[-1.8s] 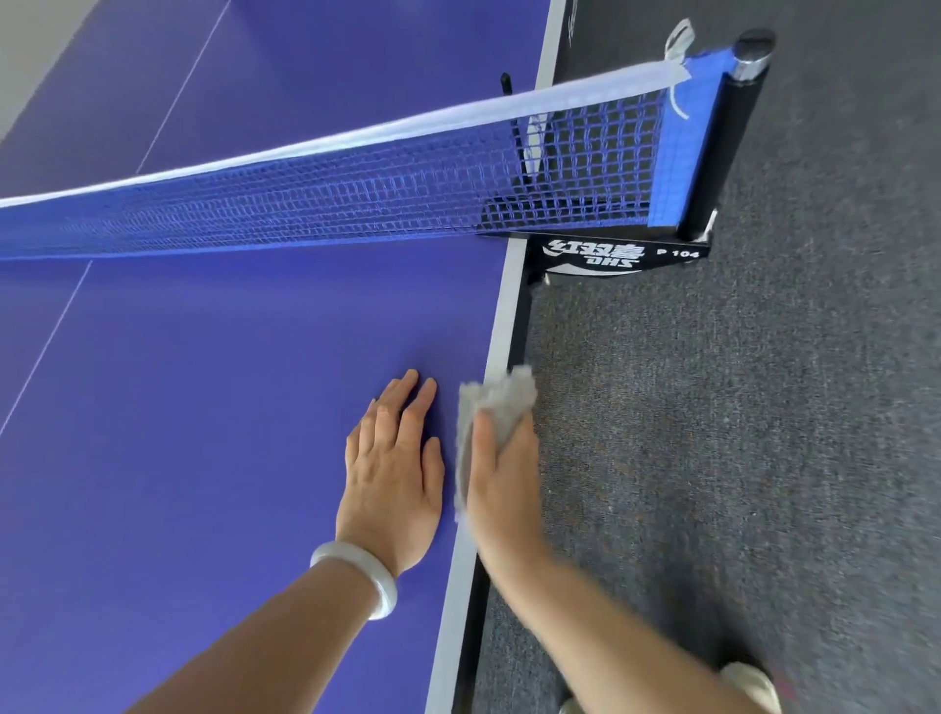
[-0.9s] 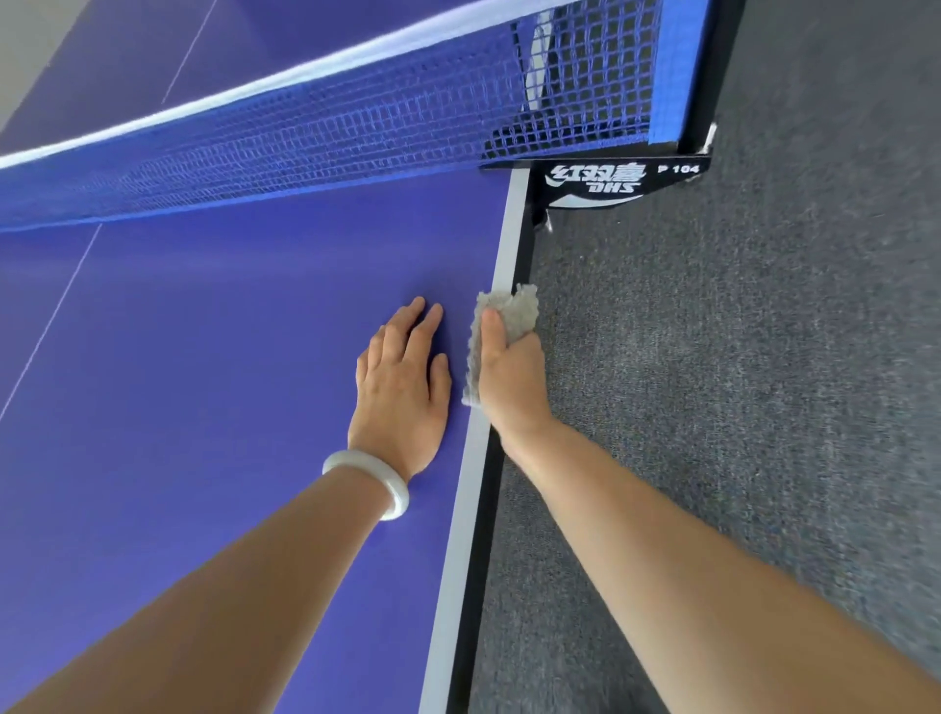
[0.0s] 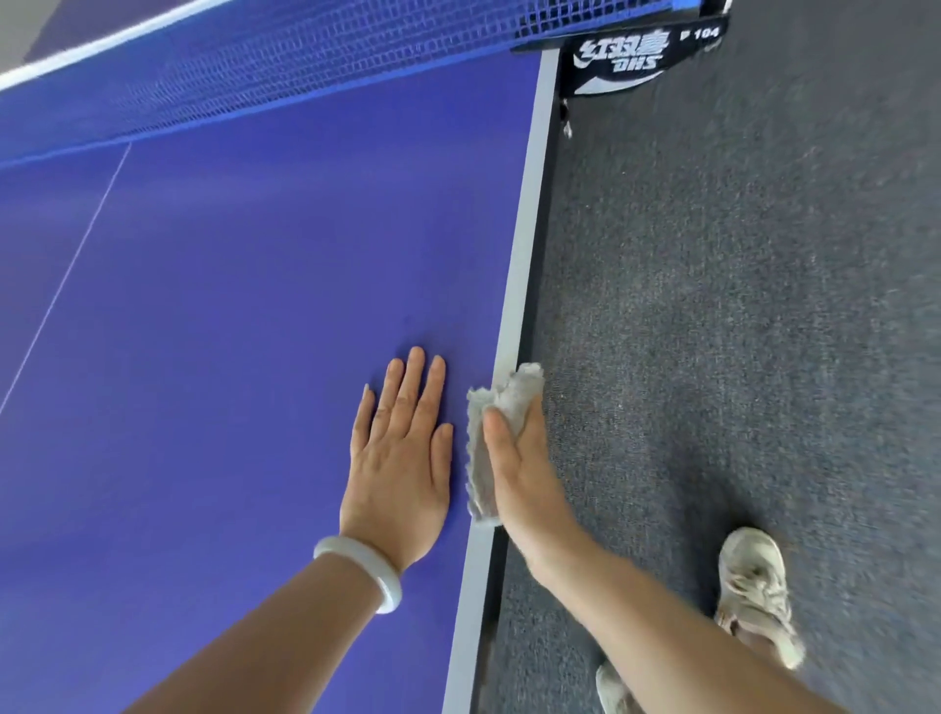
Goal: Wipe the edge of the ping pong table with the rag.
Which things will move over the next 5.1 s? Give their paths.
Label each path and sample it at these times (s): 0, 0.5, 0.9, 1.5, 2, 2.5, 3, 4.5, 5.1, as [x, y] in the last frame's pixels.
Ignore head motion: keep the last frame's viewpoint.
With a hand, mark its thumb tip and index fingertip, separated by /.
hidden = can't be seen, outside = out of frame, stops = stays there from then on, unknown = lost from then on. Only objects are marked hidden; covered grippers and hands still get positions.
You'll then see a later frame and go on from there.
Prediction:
gray rag: [497, 420] [475, 542] [484, 493] [479, 568] [479, 559] outside outside outside outside
left hand: [438, 423]/[433, 364] [432, 422]/[433, 360] [428, 418]/[430, 361] [426, 422]/[425, 377] outside/[370, 694] outside outside outside outside
right hand: [490, 400]/[506, 361] [467, 528]/[493, 472] [474, 485]/[492, 439] [448, 574]/[471, 549] [451, 572]/[477, 544] outside outside outside outside

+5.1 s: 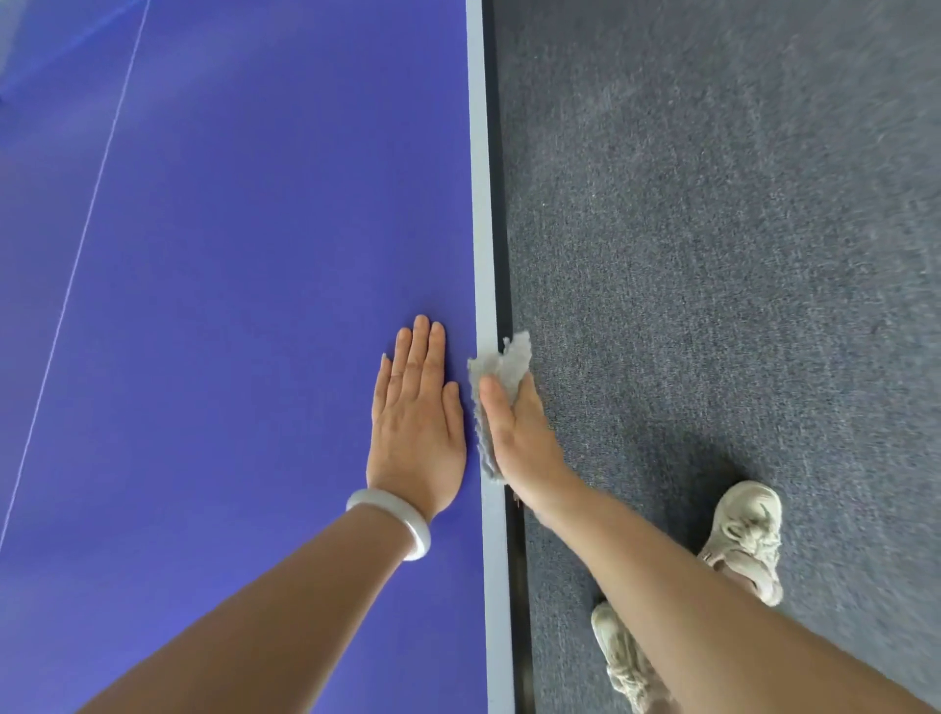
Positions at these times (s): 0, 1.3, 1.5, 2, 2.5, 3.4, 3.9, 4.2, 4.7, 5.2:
gray rag: [497, 380] [508, 604] outside [502, 612] [495, 412] [491, 242] [484, 74] [483, 14] [483, 8] outside
left hand: [446, 382]/[431, 328] [437, 381]/[428, 327] [435, 382]/[428, 328] [435, 383]/[426, 330] [443, 387]/[432, 332] [436, 134]/[434, 103] [438, 137]/[436, 112] [437, 133]/[436, 119] [431, 9]/outside outside
right hand: [480, 378]/[499, 354] [493, 619]/[530, 527] outside/[555, 709] [480, 646]/[531, 562] [480, 430]/[521, 385] [479, 227]/[503, 242] [470, 59]/[480, 93] outside/[474, 44] [469, 4]/[465, 28] outside

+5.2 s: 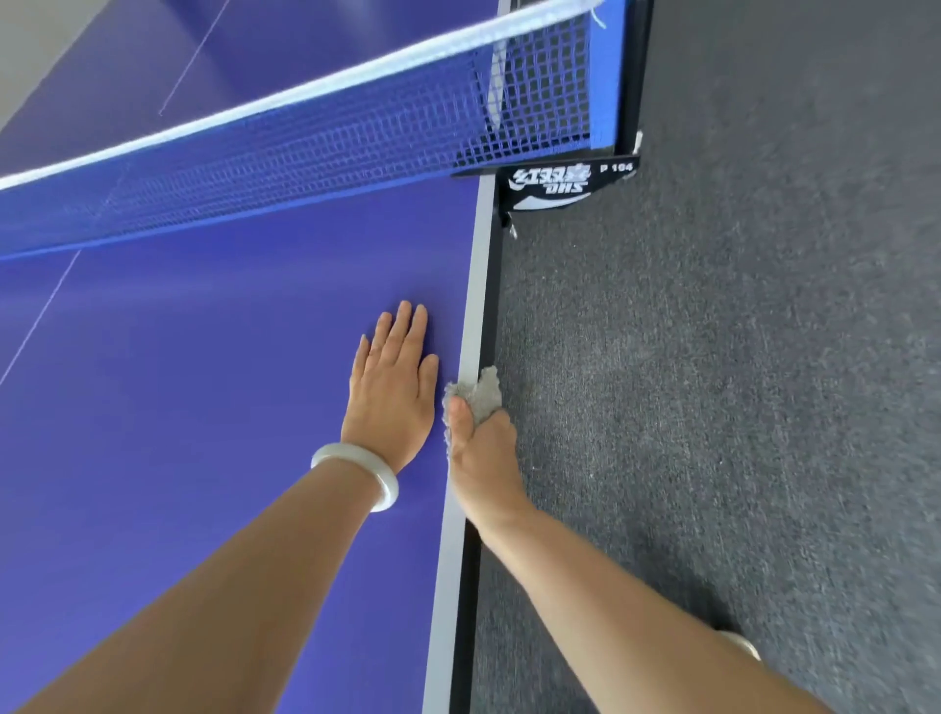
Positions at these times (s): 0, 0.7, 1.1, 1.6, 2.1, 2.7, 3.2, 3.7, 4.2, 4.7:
gray rag: [473, 400] [479, 232] [534, 403] outside outside outside [512, 112] [495, 115] [492, 115] [491, 138]
left hand: [423, 354]/[414, 307] [427, 334]/[415, 289] [427, 336]/[413, 294] [706, 347]/[721, 346] outside outside [466, 69]/[454, 50] [466, 61]/[456, 50] [465, 65]/[455, 52] [464, 70]/[455, 60]
right hand: [452, 394]/[466, 413] [459, 241]/[497, 226] [525, 401]/[525, 402] outside outside outside [515, 91]/[501, 116] [486, 124]/[485, 109] [473, 112]/[511, 127] [482, 138]/[494, 146]

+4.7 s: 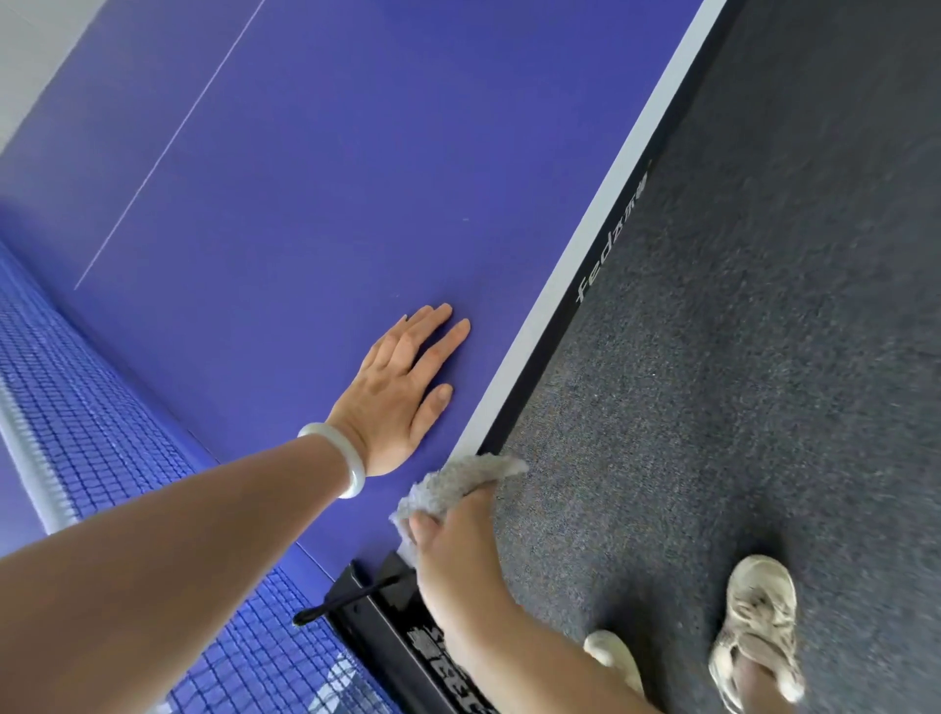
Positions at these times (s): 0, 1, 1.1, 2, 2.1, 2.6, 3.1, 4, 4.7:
gray rag: [448, 487] [581, 300] [560, 331] [605, 243] [576, 298] [597, 258] [656, 144] [702, 51] outside
left hand: [445, 378]/[457, 325] [535, 196]/[542, 153] [536, 197]/[542, 155] [543, 193]/[543, 154] [540, 194]/[542, 157] [542, 196]/[539, 161] [542, 200]/[538, 179] outside outside
right hand: [412, 524]/[459, 479] [549, 294]/[582, 272] [524, 335]/[551, 303] [574, 223]/[612, 224] [546, 267]/[573, 284] [569, 229]/[596, 245] [633, 116]/[651, 142] [681, 12]/[720, 38] outside

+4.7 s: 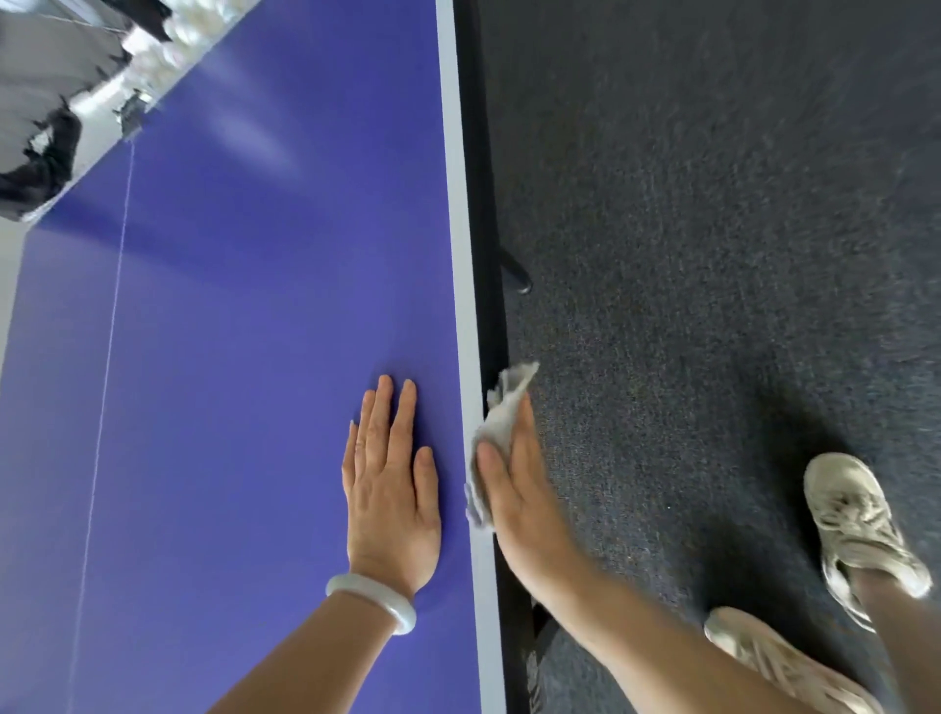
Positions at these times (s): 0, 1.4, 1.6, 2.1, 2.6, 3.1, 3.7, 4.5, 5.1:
gray rag: [497, 434] [482, 303] [484, 310] [470, 235] [480, 221] [474, 176] [477, 159] [467, 134] [456, 26]
left hand: [416, 446]/[404, 387] [425, 229]/[415, 183] [424, 208]/[414, 165] [421, 208]/[413, 166] [423, 210]/[414, 167] [424, 212]/[415, 168] [424, 218]/[417, 179] [410, 30]/outside [407, 28]/outside
right hand: [479, 440]/[515, 377] [449, 306]/[510, 274] [456, 303]/[500, 278] [480, 224]/[498, 183] [478, 206]/[496, 172] [468, 163]/[487, 125] [453, 143]/[488, 117] [453, 129]/[482, 79] [453, 4]/outside

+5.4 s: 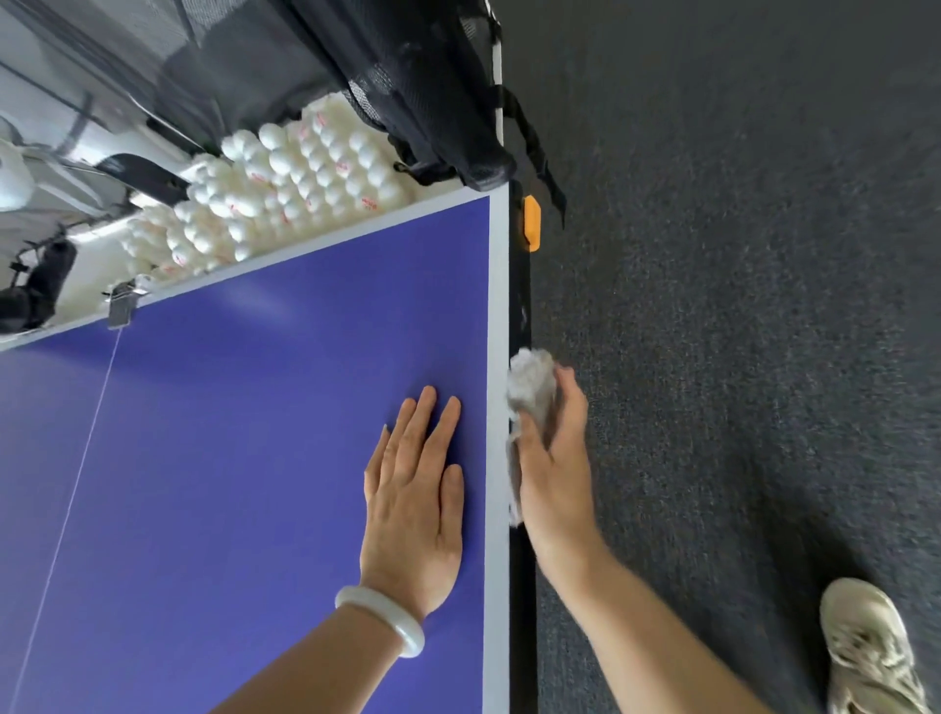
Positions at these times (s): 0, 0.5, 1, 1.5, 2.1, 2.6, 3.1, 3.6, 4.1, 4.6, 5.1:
gray rag: [528, 408] [531, 324] [512, 297] [514, 264] [510, 237] [509, 195] [510, 220] [532, 234] [519, 241] [512, 245] [519, 404]
right hand: [522, 405]/[552, 352] [514, 343]/[527, 301] [495, 320]/[525, 256] [499, 281]/[525, 221] [497, 246]/[520, 205] [499, 202]/[529, 149] [495, 224]/[521, 179] [500, 242]/[556, 213] [519, 224]/[540, 220] [489, 252]/[535, 226] [489, 404]/[532, 372]

